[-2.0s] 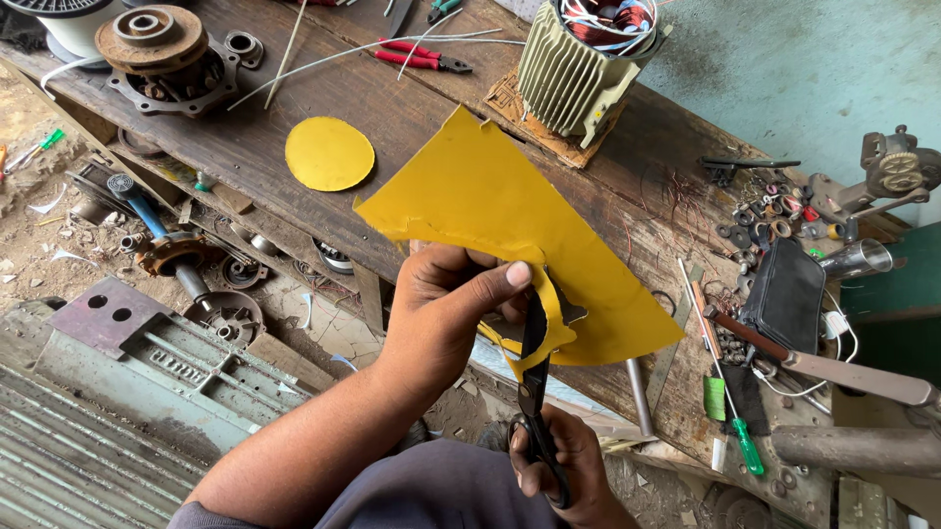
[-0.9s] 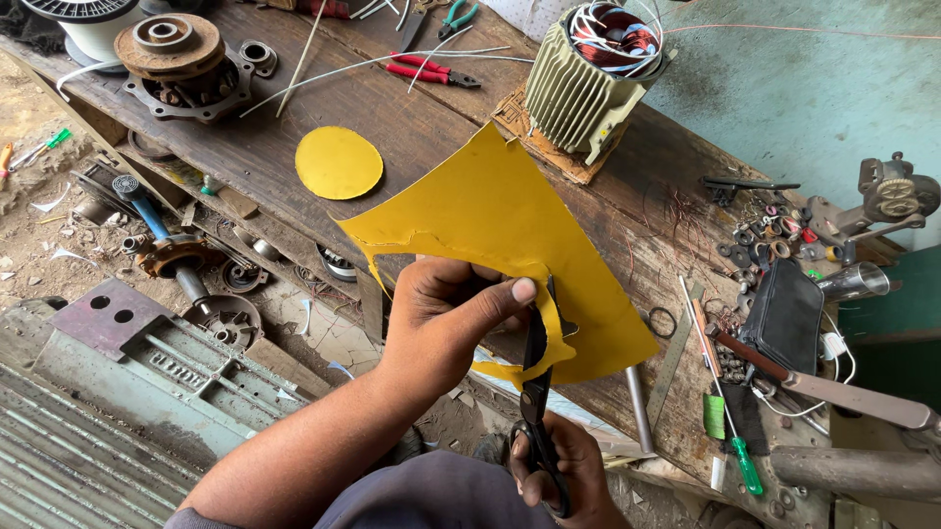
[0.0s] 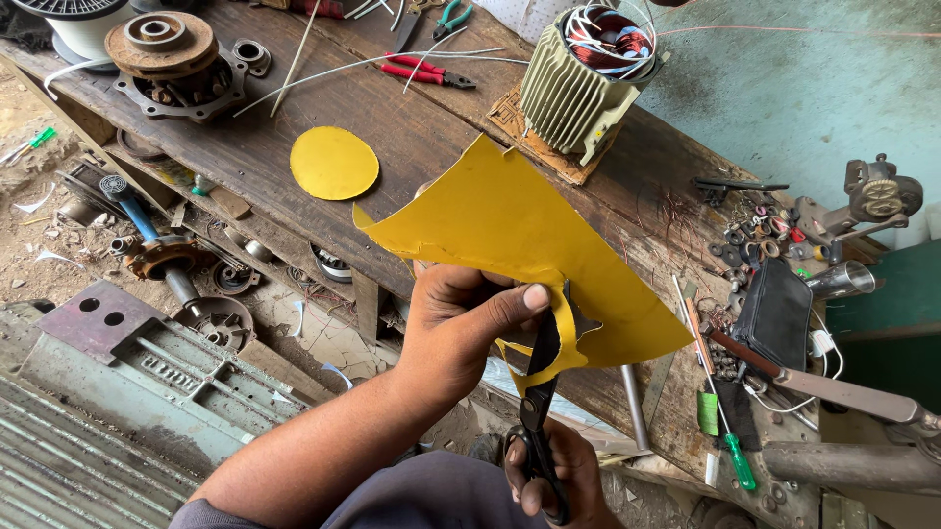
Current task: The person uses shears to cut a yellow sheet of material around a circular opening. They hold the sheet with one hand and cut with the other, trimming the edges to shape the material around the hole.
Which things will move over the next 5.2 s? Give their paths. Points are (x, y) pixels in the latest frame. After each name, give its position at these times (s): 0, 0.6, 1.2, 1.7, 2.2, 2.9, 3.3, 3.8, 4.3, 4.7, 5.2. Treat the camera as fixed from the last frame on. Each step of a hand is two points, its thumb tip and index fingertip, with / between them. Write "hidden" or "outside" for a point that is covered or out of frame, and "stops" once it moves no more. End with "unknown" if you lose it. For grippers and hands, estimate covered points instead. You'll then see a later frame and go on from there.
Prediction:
yellow gasket sheet: (520, 250) (511, 241) (509, 237) (516, 231) (544, 219) (614, 219) (635, 239) (638, 235) (642, 219) (624, 202) (615, 191)
black metal shears: (537, 401) (542, 399) (546, 396) (552, 385) (568, 381) (616, 392) (612, 387) (617, 388) (619, 397) (609, 398) (603, 398)
left hand: (536, 293)/(545, 286) (533, 290)/(536, 286) (535, 290)/(545, 283) (538, 291)/(547, 284) (547, 299)/(549, 289) (617, 332)/(595, 306) (638, 317)/(620, 298) (640, 317)/(623, 313) (627, 315)/(606, 296) (592, 308)/(582, 283) (562, 302)/(563, 277)
right hand: (532, 504)/(517, 458) (530, 491)/(528, 448) (542, 499)/(531, 449) (543, 478)/(539, 436) (583, 478)/(565, 432) (641, 483)/(616, 439) (628, 478)/(608, 437) (650, 478)/(611, 436) (652, 491)/(614, 446) (629, 497)/(606, 451) (622, 498)/(601, 450)

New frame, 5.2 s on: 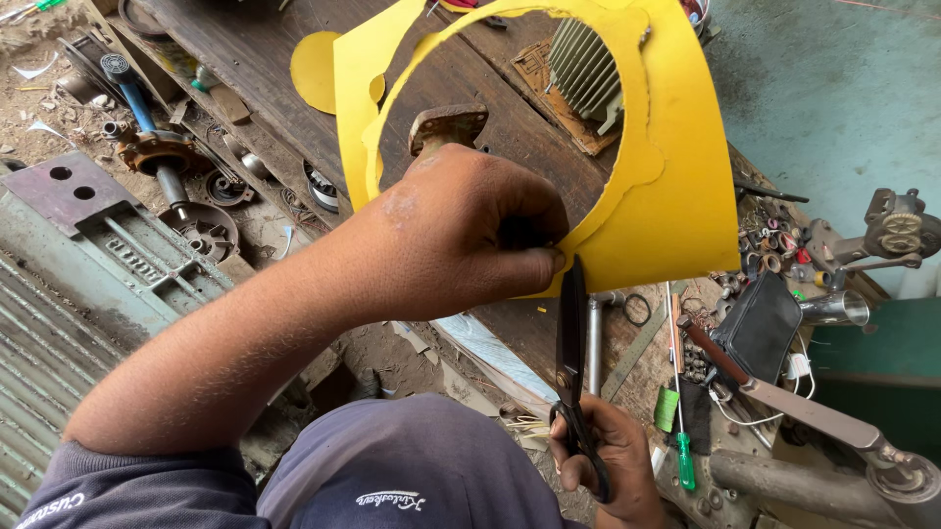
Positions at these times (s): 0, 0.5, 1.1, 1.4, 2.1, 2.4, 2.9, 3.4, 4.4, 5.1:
yellow gasket sheet: (625, 154) (615, 140) (594, 142) (583, 146) (564, 141) (548, 140) (534, 153) (541, 160) (542, 149) (544, 150)
black metal shears: (569, 379) (560, 368) (557, 362) (554, 360) (548, 347) (546, 348) (534, 347) (542, 364) (552, 366) (555, 361)
left hand: (544, 262)/(551, 238) (538, 255)/(550, 230) (554, 249)/(531, 243) (546, 253)/(526, 237) (541, 193)/(535, 201) (540, 196)/(530, 201) (536, 202)/(528, 210) (534, 210)/(525, 229) (541, 219)/(530, 236) (541, 228)/(536, 225)
right hand: (565, 477)/(556, 429) (552, 461)/(548, 418) (542, 448)/(542, 413) (535, 443)/(540, 412) (532, 438)/(533, 397) (520, 433)/(531, 396) (516, 436)/(517, 398) (519, 452)/(523, 412) (522, 452)/(531, 415) (524, 446)/(534, 411)

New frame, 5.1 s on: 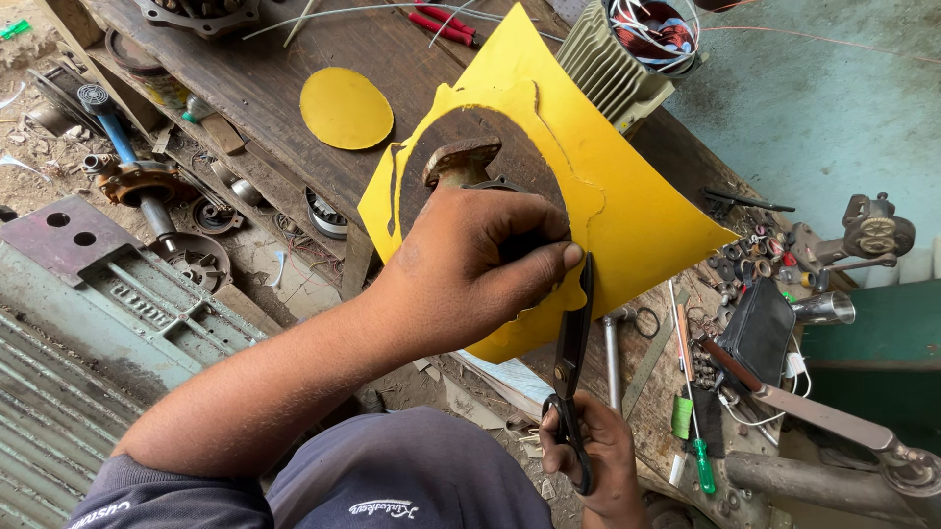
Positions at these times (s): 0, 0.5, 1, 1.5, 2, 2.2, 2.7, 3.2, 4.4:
yellow gasket sheet: (566, 184) (562, 176) (560, 179) (559, 180) (561, 181) (562, 181) (556, 181) (543, 190) (567, 250)
black metal shears: (566, 375) (568, 370) (574, 368) (569, 367) (563, 368) (567, 366) (562, 357) (545, 344) (545, 352)
left hand: (568, 259)/(559, 254) (565, 259)/(557, 250) (562, 259)/(557, 245) (557, 261)/(554, 247) (560, 265)/(557, 251) (562, 268)/(557, 254) (554, 265)/(550, 255) (541, 259)/(537, 251) (536, 252)/(538, 258)
right hand: (545, 462)/(548, 424) (544, 455)/(551, 417) (551, 455)/(555, 416) (544, 447)/(550, 416) (545, 447)/(547, 414) (547, 445)/(551, 414) (538, 436)/(547, 406) (578, 408)/(540, 389) (539, 415)/(540, 401)

